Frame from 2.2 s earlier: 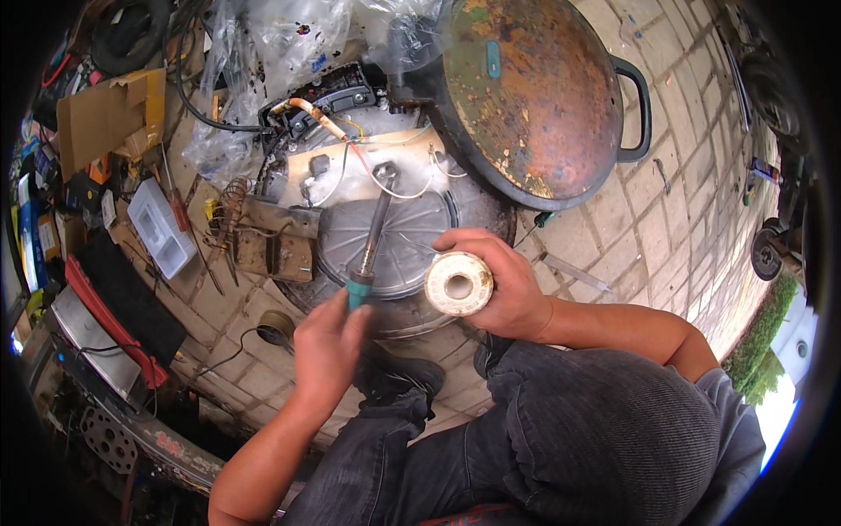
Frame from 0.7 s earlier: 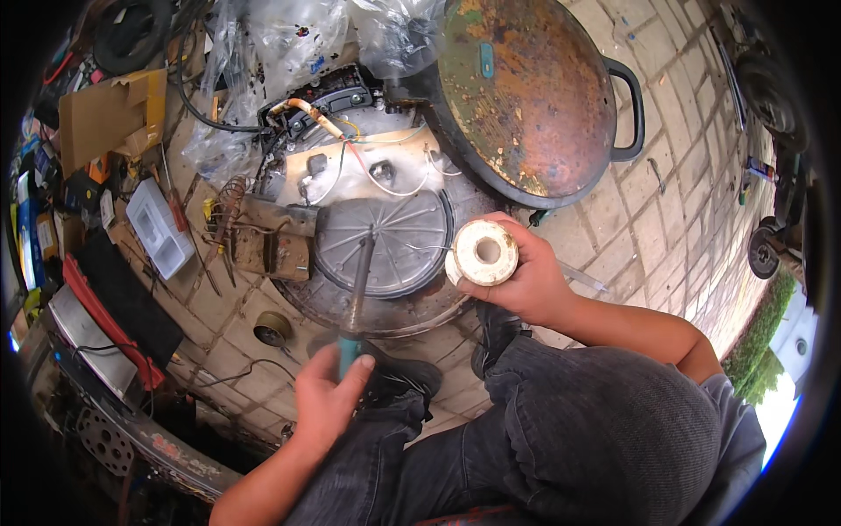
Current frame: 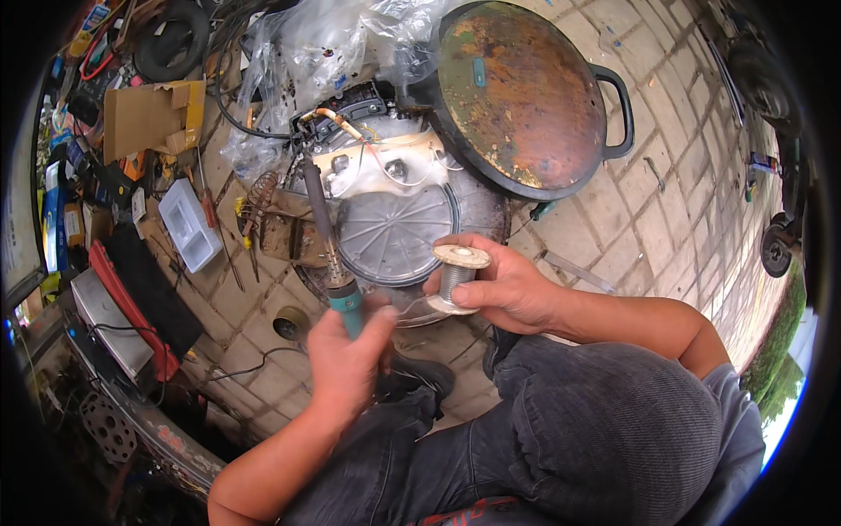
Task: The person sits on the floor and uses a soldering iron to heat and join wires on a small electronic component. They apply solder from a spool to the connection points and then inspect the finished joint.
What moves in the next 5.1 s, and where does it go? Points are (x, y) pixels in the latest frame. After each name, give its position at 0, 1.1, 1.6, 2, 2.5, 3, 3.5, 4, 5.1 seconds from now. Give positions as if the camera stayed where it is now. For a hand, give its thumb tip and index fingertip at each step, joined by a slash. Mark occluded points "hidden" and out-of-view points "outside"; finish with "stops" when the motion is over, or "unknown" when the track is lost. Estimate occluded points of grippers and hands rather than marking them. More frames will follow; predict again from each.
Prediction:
soldering iron with teal handle: (336, 272) (335, 290) (366, 311) (385, 266) (383, 257) stops
white spool of solder wire: (456, 277) (462, 324) (506, 247) (481, 240) (479, 246) (478, 245) (476, 240) (455, 226) (451, 222)
left hand: (395, 312)/(382, 297) (398, 323)/(399, 321) (379, 343)/(383, 338) (383, 303)/(384, 320) (382, 289)/(382, 308) (369, 281)/(384, 297) (376, 284)/(377, 296) stops
right hand: (454, 292)/(434, 246) (460, 357)/(424, 304) (485, 275)/(494, 217) (470, 260)/(469, 207) (471, 266)/(468, 211) (467, 268)/(467, 210) (463, 263)/(464, 207) (448, 241)/(448, 196) (447, 237)/(445, 191)

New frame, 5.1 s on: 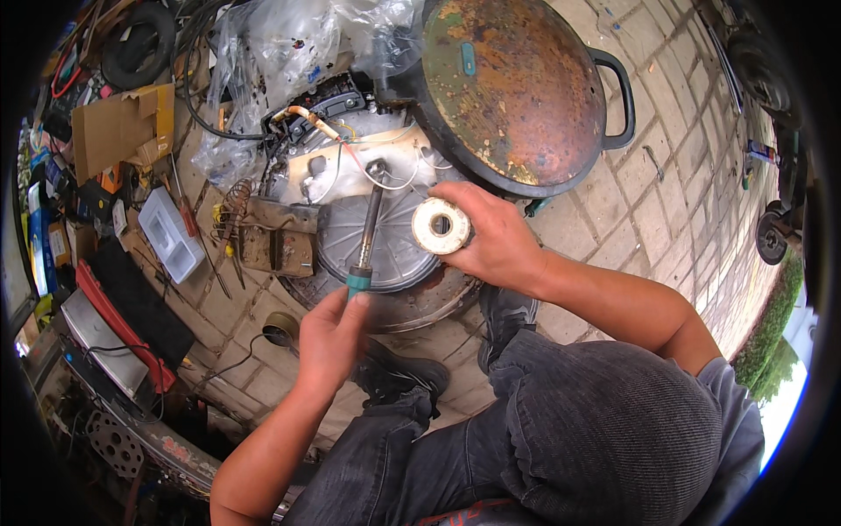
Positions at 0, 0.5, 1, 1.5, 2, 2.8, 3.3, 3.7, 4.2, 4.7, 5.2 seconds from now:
white spool of solder wire: (440, 225) (437, 230) (436, 226) (437, 226) (438, 227) (436, 225) (446, 237) (464, 259) (466, 280) stops

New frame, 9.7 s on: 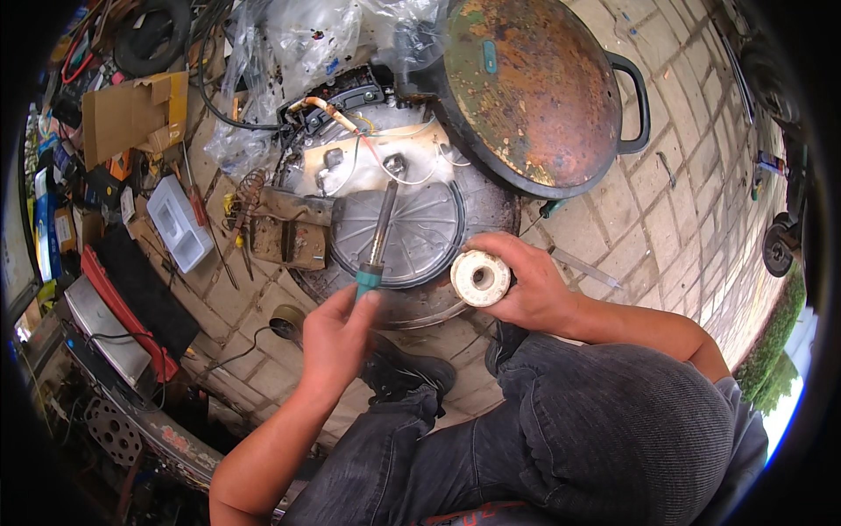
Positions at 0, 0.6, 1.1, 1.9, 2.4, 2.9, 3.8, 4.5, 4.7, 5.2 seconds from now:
soldering iron with teal handle: (374, 259) (377, 261) (371, 259) (371, 261) (370, 272) (321, 327) (299, 324) stops
left hand: (375, 292)/(376, 296) (376, 295)/(378, 297) (371, 293)/(372, 294) (372, 296)/(370, 299) (370, 309)/(373, 317) (328, 361)/(334, 357) (302, 355)/(305, 357) (308, 356)/(308, 354) (304, 355)/(307, 355) (301, 356)/(303, 353)

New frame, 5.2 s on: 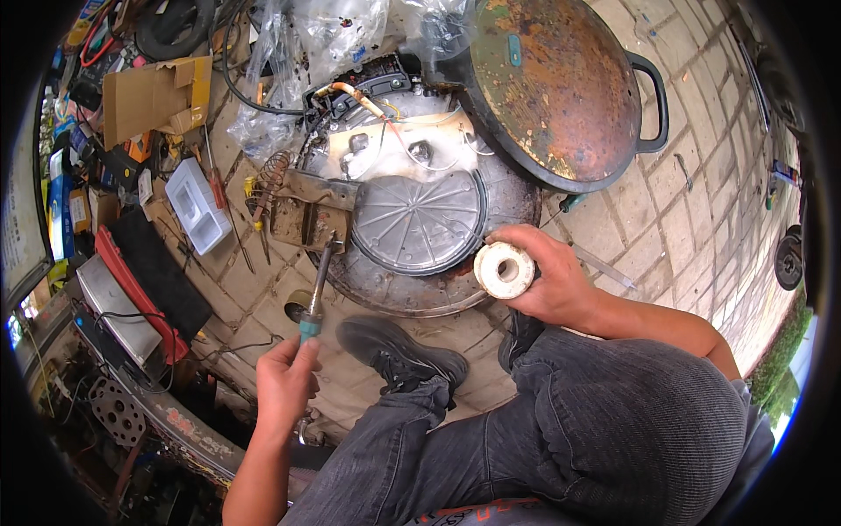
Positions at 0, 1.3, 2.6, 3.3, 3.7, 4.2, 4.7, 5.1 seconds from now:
soldering iron with teal handle: (314, 309) (338, 311) (378, 241) (378, 245) (383, 242) (388, 247) stops
left hand: (314, 341)/(316, 339) (340, 341)/(343, 336) (370, 283)/(362, 278) (373, 287)/(371, 286) (379, 277)/(378, 279) (384, 280)/(386, 291) stops

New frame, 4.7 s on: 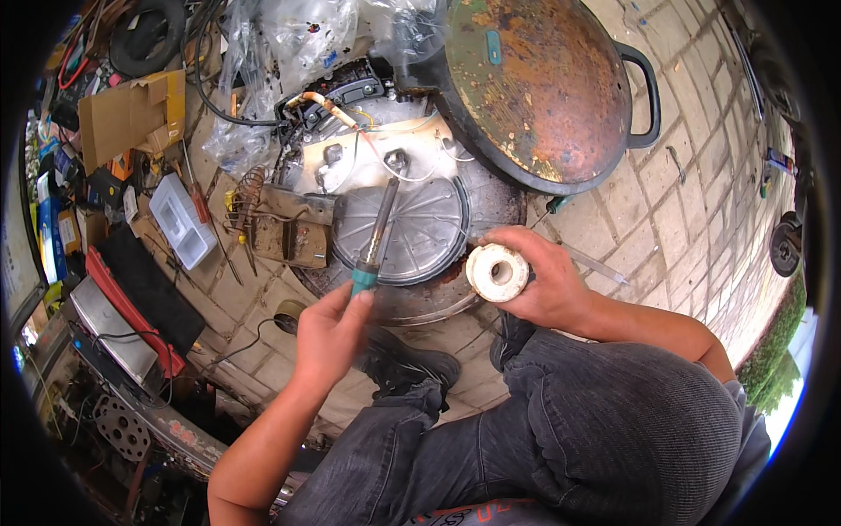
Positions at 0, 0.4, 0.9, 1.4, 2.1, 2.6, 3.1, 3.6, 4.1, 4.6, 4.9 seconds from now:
soldering iron with teal handle: (369, 258) (373, 259) (370, 255) (372, 257) (375, 264) (343, 329) (310, 392) (306, 361) (306, 356) (308, 373) (301, 389)
white spool of solder wire: (498, 272) (497, 272) (496, 273) (497, 273) (496, 271) (506, 279) (540, 268) (519, 346) (452, 379) hidden hidden
left hand: (366, 291)/(370, 309) (369, 291)/(373, 306) (367, 289)/(371, 306) (369, 290)/(372, 311) (371, 298)/(376, 312) (340, 371)/(347, 375) (317, 414)/(325, 422) (313, 383)/(321, 390) (313, 378)/(321, 387) (314, 395)/(324, 402) (298, 416)/(321, 403)
right hand: (481, 292)/(485, 236) (482, 292)/(486, 236) (481, 293)/(485, 236) (481, 292)/(485, 237) (480, 291)/(484, 235) (490, 300)/(493, 245) (531, 294)/(512, 239) (524, 363)/(486, 329) (462, 392)/(427, 363) (467, 353)/(449, 344) (369, 409)/(329, 395)

